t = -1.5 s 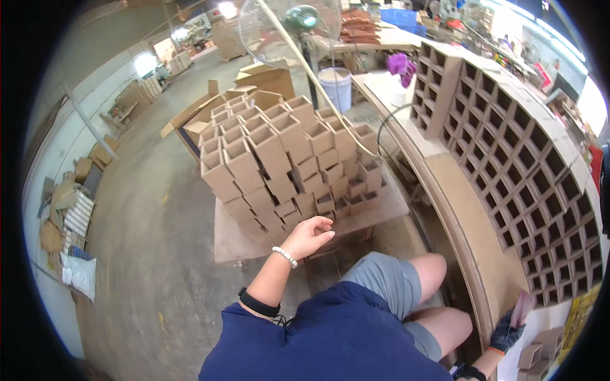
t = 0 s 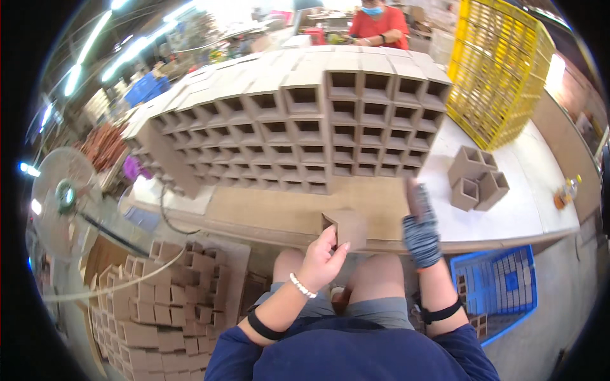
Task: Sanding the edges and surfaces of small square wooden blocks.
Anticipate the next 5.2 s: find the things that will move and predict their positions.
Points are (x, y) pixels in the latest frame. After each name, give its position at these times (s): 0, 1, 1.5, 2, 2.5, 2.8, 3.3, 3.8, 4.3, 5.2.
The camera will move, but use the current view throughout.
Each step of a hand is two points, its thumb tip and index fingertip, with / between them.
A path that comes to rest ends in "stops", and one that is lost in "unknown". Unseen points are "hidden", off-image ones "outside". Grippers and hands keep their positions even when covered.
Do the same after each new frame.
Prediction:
hollow square wooden block: (345, 229) (351, 226) (356, 229) (346, 226) (361, 231) (364, 232) (367, 232) (354, 228) (363, 228) (348, 228)
blue-backed sandpaper sheet: (413, 196) (382, 227) (399, 219) (362, 231) (394, 228) (409, 231) (400, 237) (386, 229) (407, 223) (371, 241)
left hand: (348, 246)/(347, 232) (359, 249)/(357, 238) (360, 250)/(356, 229) (358, 249)/(354, 236) (365, 252)/(362, 241) (367, 254)/(368, 235) (368, 256)/(368, 243) (361, 251)/(359, 240) stops
right hand: (407, 215)/(413, 183) (369, 231)/(365, 213) (394, 222)/(390, 206) (360, 228)/(353, 214) (384, 225)/(380, 212) (399, 233)/(396, 215) (392, 238)/(387, 225) (375, 233)/(367, 215) (401, 227)/(398, 211) (361, 246)/(357, 229)

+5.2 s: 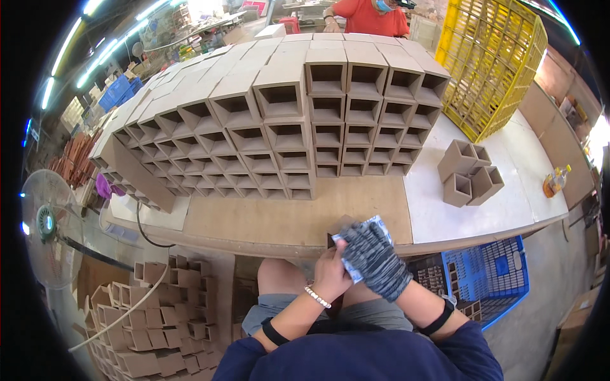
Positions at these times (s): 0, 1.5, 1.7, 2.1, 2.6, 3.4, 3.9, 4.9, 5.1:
hollow square wooden block: (337, 235) (339, 232) (352, 236) (350, 238) (340, 228) (320, 218) (345, 229) (340, 244) (345, 243)
blue-backed sandpaper sheet: (362, 247) (365, 239) (384, 226) (384, 236) (337, 277) (346, 253) (388, 222) (374, 231) (382, 227)
left hand: (354, 258)/(350, 246) (356, 257)/(349, 250) (358, 258)/(352, 252) (362, 261)/(357, 257) (341, 250)/(336, 244) (339, 247)/(337, 236) (352, 256)/(350, 245) (349, 266)/(353, 241) (349, 265)/(352, 241)
right hand: (353, 253)/(347, 235) (363, 238)/(357, 223) (374, 231)/(367, 215) (376, 244)/(367, 228) (353, 279)/(334, 258) (342, 271)/(330, 239) (375, 229)/(369, 205) (365, 243)/(351, 224) (372, 237)/(361, 218)

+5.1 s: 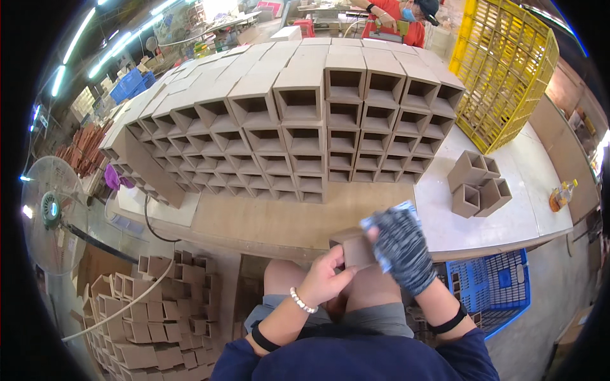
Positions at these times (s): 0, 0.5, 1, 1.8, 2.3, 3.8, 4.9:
hollow square wooden block: (352, 249) (353, 247) (344, 233) (341, 238) (357, 224) (353, 236) (346, 243)
blue-backed sandpaper sheet: (390, 234) (401, 224) (365, 253) (409, 211) hidden (402, 219) (371, 252)
left hand: (354, 271)/(359, 248) (356, 270)/(357, 256) (355, 264)/(352, 262) (352, 256)/(350, 243) (358, 236)/(350, 218) (358, 259)/(357, 250) (362, 265)/(354, 265)
right hand: (379, 244)/(370, 225) (385, 230)/(381, 216) (362, 260)/(351, 239) (408, 228)/(408, 200) (420, 224)/(435, 199) (390, 217)/(387, 203) (360, 259)/(356, 241)

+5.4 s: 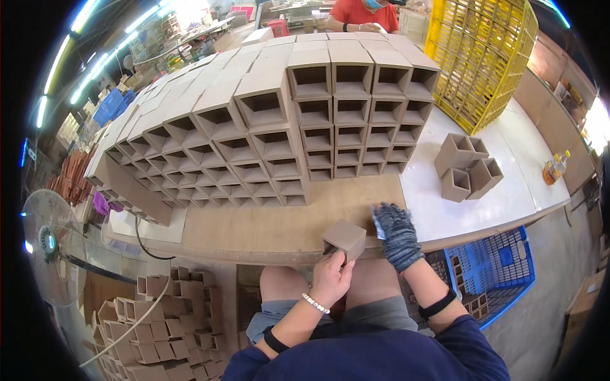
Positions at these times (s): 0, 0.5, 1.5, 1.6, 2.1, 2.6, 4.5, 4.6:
hollow square wooden block: (344, 240) (329, 242) (332, 257) (335, 259) (326, 257) (336, 265) (322, 252) (319, 250)
blue-backed sandpaper sheet: (389, 222) (355, 244) (395, 198) (390, 204) (356, 263) (380, 221) (362, 235) (356, 245)
left hand: (353, 263)/(345, 264) (346, 263)/(342, 260) (312, 246)/(326, 238) (313, 246)/(329, 239) (318, 264)/(332, 250) (321, 261)/(332, 245) (323, 258)/(325, 243) (324, 259)/(327, 244)
right hand: (381, 226)/(378, 207) (348, 245)/(336, 228) (405, 225)/(399, 194) (400, 230)/(394, 199) (350, 278)/(337, 265) (372, 229)/(362, 208) (368, 237)/(355, 220) (362, 250)/(344, 237)

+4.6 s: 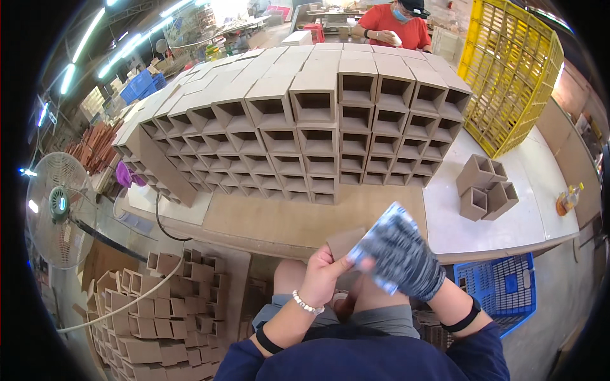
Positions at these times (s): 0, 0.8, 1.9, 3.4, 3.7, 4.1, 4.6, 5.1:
hollow square wooden block: (347, 247) (351, 259) (349, 247) (354, 261) (346, 264) (351, 261) (347, 267) (379, 281)
blue-backed sandpaper sheet: (384, 246) (383, 243) (383, 247) (385, 239) (370, 261) (380, 237) (398, 234) (391, 306)
left hand: (351, 256)/(355, 242) (352, 271)/(357, 247) (355, 278)/(360, 262) (337, 248)/(351, 243) (335, 252)/(347, 246) (331, 250)/(350, 243) (323, 263)/(337, 258) (365, 296)/(366, 291)
right hand: (388, 252)/(375, 236) (388, 246)/(378, 222) (383, 256)/(374, 237) (380, 246)/(369, 231) (366, 268)/(353, 247) (377, 243)/(368, 224) (392, 241)/(387, 220) (396, 302)/(383, 281)

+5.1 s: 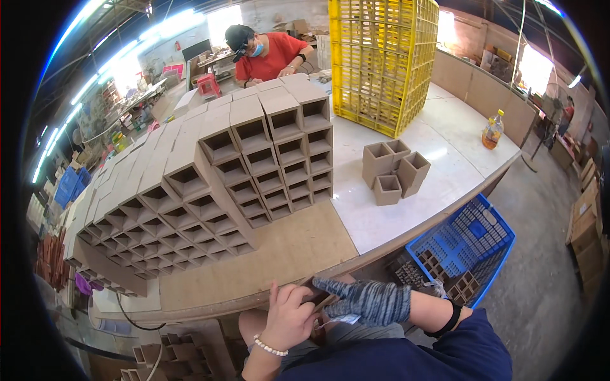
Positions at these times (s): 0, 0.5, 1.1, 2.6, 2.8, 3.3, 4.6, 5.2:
hollow square wooden block: (316, 300) (390, 180) (388, 177) hidden hidden hidden (387, 175) (387, 175)
hollow square wooden block: hidden hidden hidden hidden hidden hidden (273, 257) (281, 268)
blue-backed sandpaper sheet: (339, 316) (389, 202) (391, 186) (359, 205) (346, 211) (334, 210) (293, 275) (314, 259)
left hand: (313, 318)/(310, 314) (287, 306)/(277, 288) (265, 335)/(258, 324) (200, 376)/(189, 371) outside outside (291, 268)/(293, 261) (310, 281)/(300, 267)
right hand: (342, 311)/(320, 299) (401, 209)/(387, 199) (401, 188)/(391, 177) (373, 204)/(366, 200) (356, 207)/(342, 207) (348, 226)/(342, 214) (291, 278)/(272, 264) (302, 266)/(288, 252)

